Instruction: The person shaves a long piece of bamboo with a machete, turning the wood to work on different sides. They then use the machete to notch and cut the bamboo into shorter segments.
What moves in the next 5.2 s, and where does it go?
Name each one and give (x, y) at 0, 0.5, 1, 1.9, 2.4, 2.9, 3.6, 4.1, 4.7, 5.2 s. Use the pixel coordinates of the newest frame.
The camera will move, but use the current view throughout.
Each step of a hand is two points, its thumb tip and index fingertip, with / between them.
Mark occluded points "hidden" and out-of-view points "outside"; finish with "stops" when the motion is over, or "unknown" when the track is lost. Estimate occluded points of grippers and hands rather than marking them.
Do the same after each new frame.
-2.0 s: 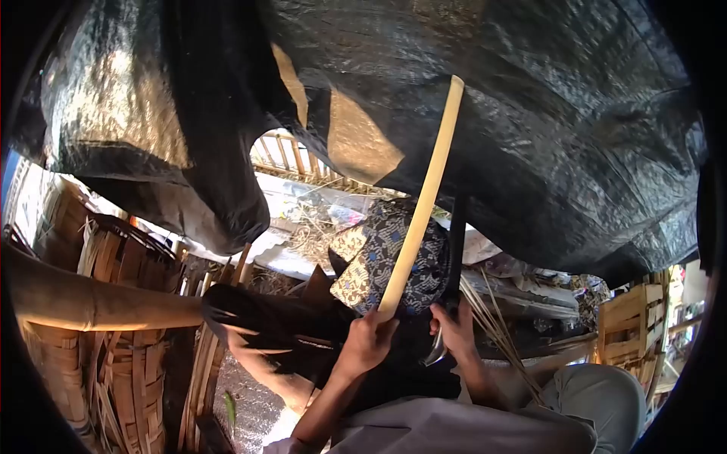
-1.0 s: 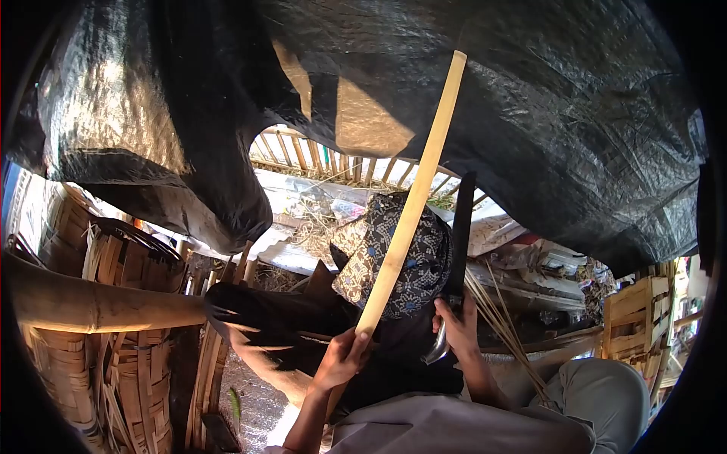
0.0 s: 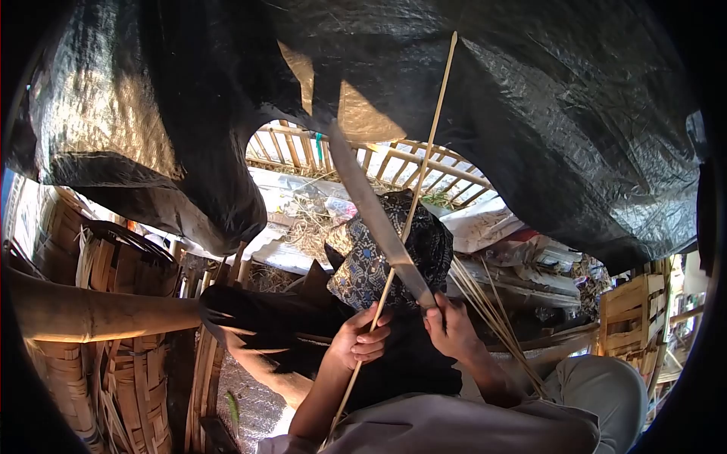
long flat bamboo strip: (407, 230) (410, 235) (410, 236) (408, 238) (405, 244) (397, 246) (393, 237) (383, 234) (368, 232) (353, 231)
machete: (382, 227) (359, 282) (344, 319) (365, 289) (376, 282) (378, 287) (395, 201) (381, 204) (367, 204) (363, 194)
left hand: (373, 302)/(377, 324) (379, 307)/(385, 332) (376, 317)/(388, 331) (376, 348)/(382, 353) (376, 354)/(382, 359) (368, 361)/(372, 366) (356, 358)/(362, 371) (351, 362)/(356, 377) (337, 375)/(337, 380) (310, 381)/(319, 370)
right hand: (423, 312)/(427, 304) (415, 329)/(428, 305) (406, 347)/(419, 324) (423, 316)/(438, 296) (431, 313)/(446, 296) (431, 306)/(452, 284) (430, 234)/(450, 237) (427, 227)/(446, 223) (420, 212)/(437, 205) (414, 213)/(432, 205)

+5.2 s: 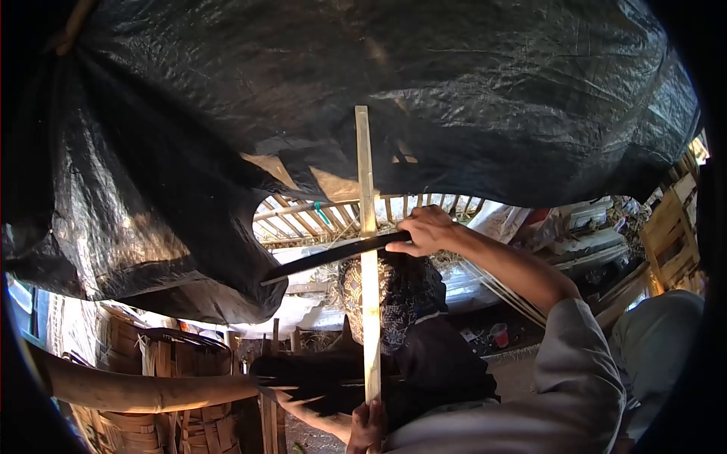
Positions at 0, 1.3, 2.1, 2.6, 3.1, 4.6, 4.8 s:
long flat bamboo strip: (370, 278) (363, 292) (362, 287) (367, 289) (365, 285) (366, 289) (366, 291)
machete: (346, 251) (347, 239) (348, 284) (355, 251) (338, 295) (347, 270) (334, 249)
left hand: (369, 418)/(374, 406) (368, 307)/(365, 311) (368, 327)/(369, 338) (369, 355)/(368, 366) (370, 325)/(372, 336) (371, 303)/(370, 322) (370, 303)/(369, 320)
right hand: (391, 252)/(411, 237) (377, 253)/(402, 245) (387, 275)/(408, 257) (396, 255)/(421, 244) (387, 298)/(412, 277) (390, 267)/(413, 251) (384, 257)/(406, 244)

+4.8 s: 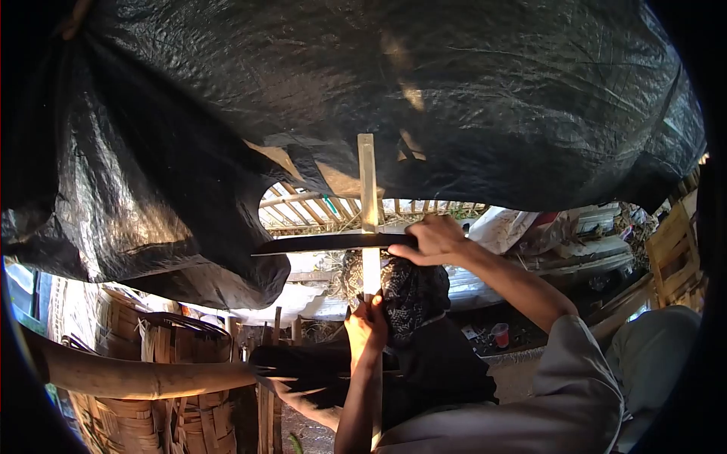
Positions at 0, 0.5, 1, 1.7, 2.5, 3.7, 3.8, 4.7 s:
long flat bamboo strip: (373, 286) (373, 287) (371, 287) (369, 287) (368, 283) (387, 302) (387, 302) (397, 293)
machete: (343, 242) (349, 273) (344, 270) (350, 184) (366, 155) hidden hidden hidden
left hand: (377, 298)/(375, 316) (376, 301)/(372, 318) (377, 300)/(372, 315) (377, 302)/(372, 316) (376, 314)/(371, 331) (343, 368)/(338, 369) (346, 378)/(339, 375) (389, 337)/(382, 329)
right hand: (394, 252)/(417, 241) (391, 263)/(417, 243) (388, 252)/(409, 230) (389, 201)/(416, 204) (399, 184)/(424, 186) (472, 342)/(481, 339) (470, 346)/(479, 343) (436, 323)/(444, 328)

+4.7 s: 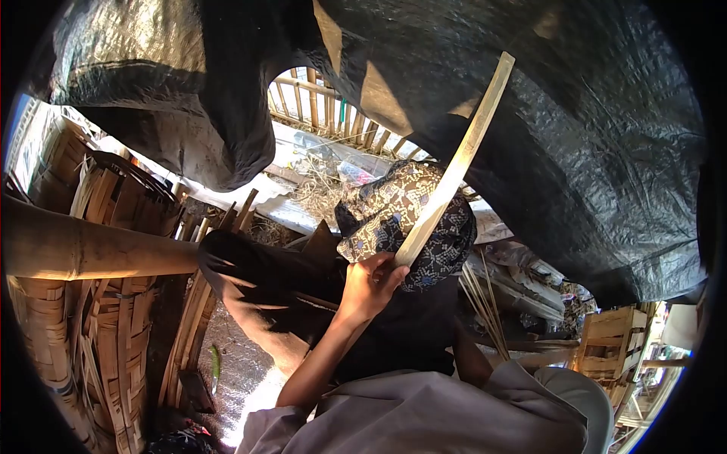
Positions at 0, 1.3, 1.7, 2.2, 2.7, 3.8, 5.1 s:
long flat bamboo strip: (423, 229) (438, 222) (434, 228) (422, 238) (425, 238) (433, 230) (430, 220)
machete: hidden (498, 278) (434, 221) (442, 227) (452, 225) (364, 321) (395, 230)
left hand: (405, 273)/(395, 261) (396, 288)/(402, 303) (397, 285)/(402, 299) (359, 330)/(359, 333) (356, 334)/(358, 351) (360, 330)/(369, 331) (363, 321)/(358, 343)
right hand: (408, 276)/(410, 285) (502, 300)/(490, 277) (433, 309)/(441, 302) (440, 294)/(434, 299) (458, 290)/(442, 302) (415, 334)/(441, 312) (433, 291)/(453, 276)

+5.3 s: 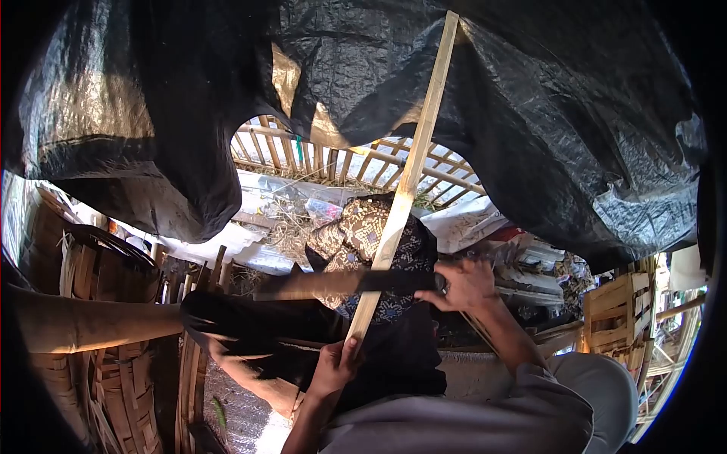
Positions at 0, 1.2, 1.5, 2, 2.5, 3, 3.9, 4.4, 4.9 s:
long flat bamboo strip: (398, 218) (389, 208) (387, 210) (386, 214) (388, 214) (385, 224) stops
machete: (358, 281) (370, 192) (361, 219) (366, 195) (358, 217) (358, 210) (368, 200) (392, 153) (378, 195)
left hand: (354, 337)/(357, 363) (362, 300)/(363, 313) (361, 301)/(361, 313) (361, 305)/(356, 309) (364, 309)/(358, 314) (363, 311)/(357, 318) (362, 314)/(356, 316) stops
right hand: (422, 291)/(441, 273) (417, 245)/(436, 236) (413, 258)/(431, 233) (415, 234)/(438, 228) (417, 237)/(448, 228) (418, 241)/(441, 225) (426, 221)/(456, 221) (431, 197)/(453, 211) (434, 219)/(455, 216)

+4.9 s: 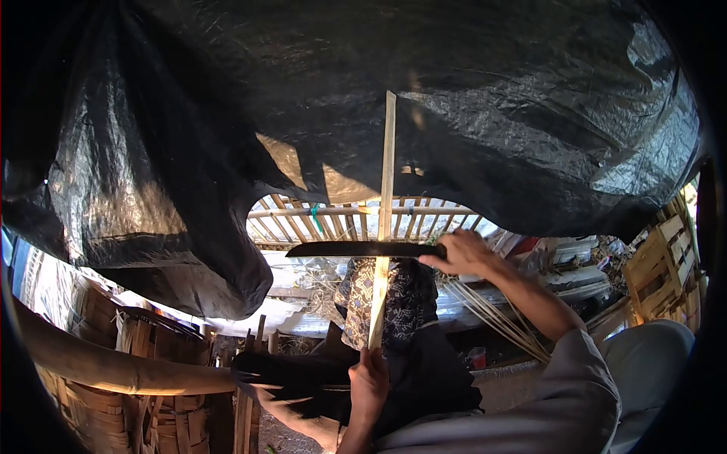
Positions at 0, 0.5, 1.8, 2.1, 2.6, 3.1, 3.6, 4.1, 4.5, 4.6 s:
long flat bamboo strip: (382, 270) (382, 269) (379, 267) (382, 278) (380, 289) (380, 293) (333, 310) (317, 346) stops
machete: (373, 249) (375, 213) (422, 198) (437, 249) (416, 273) (408, 269) stops
left hand: (379, 350)/(373, 352) (379, 350)/(375, 354) (384, 358)/(371, 354) (381, 383)/(364, 381) (382, 378)/(364, 380) (380, 378)/(369, 377) (313, 398)/(299, 402) (296, 397)/(310, 400) (299, 383)/(321, 388) (302, 384)/(321, 389)
right hand: (421, 257)/(446, 249) (416, 238)/(441, 241) (440, 222)/(443, 248) (449, 288)/(453, 301) (416, 327)/(423, 337) (405, 332)/(416, 340) (404, 329)/(414, 341) (407, 326)/(416, 333) stops

